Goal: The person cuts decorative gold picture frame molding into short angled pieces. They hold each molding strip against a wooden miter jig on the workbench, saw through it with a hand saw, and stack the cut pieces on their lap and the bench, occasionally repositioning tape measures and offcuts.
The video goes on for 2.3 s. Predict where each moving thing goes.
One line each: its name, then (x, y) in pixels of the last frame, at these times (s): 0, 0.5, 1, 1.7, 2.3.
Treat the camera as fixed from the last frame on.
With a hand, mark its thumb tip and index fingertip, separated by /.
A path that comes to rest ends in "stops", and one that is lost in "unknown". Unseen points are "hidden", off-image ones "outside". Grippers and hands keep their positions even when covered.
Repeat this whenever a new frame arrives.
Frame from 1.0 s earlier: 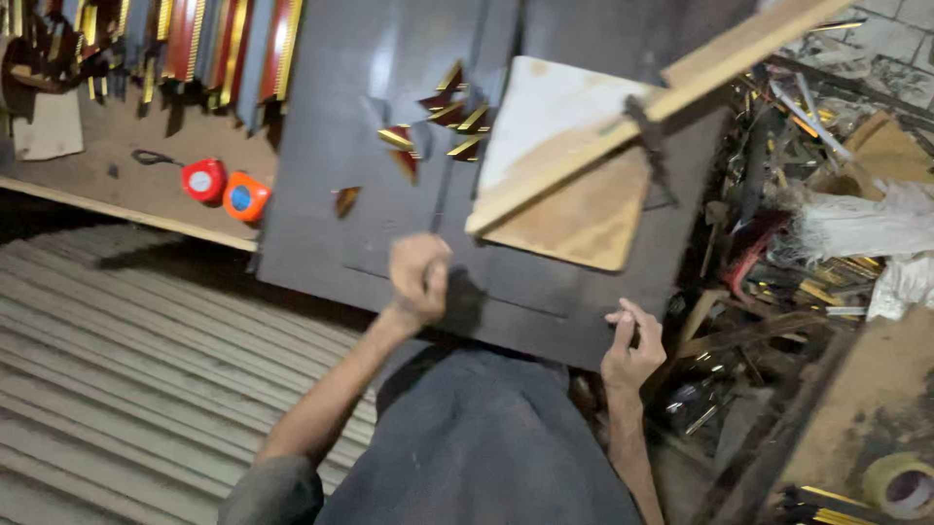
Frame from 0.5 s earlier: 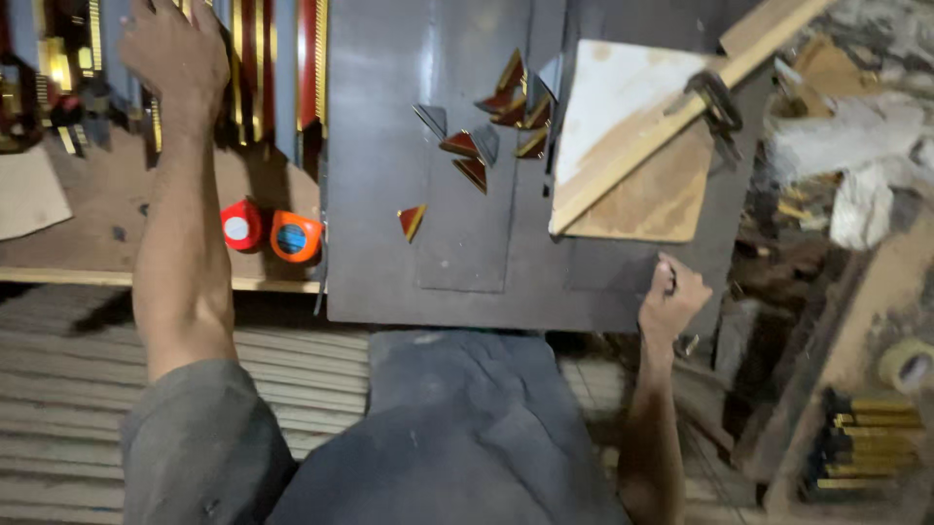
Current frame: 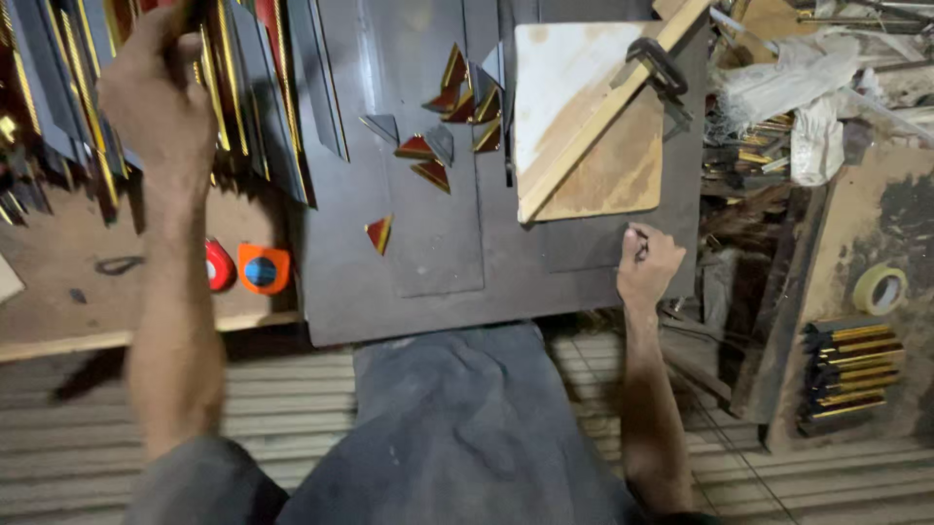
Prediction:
red and gold molding strip: (181, 20) (383, 125) (385, 131) (388, 142) (467, 234)
left hand: (213, 62)/(216, 31) (378, 108)/(396, 108) (341, 82)/(363, 76) (384, 163)/(365, 142) (440, 256)/(430, 239)
right hand: (627, 224)/(632, 219) (617, 224)/(621, 218) (611, 229)/(616, 223) (636, 231)/(635, 228) (677, 150)/(668, 141)

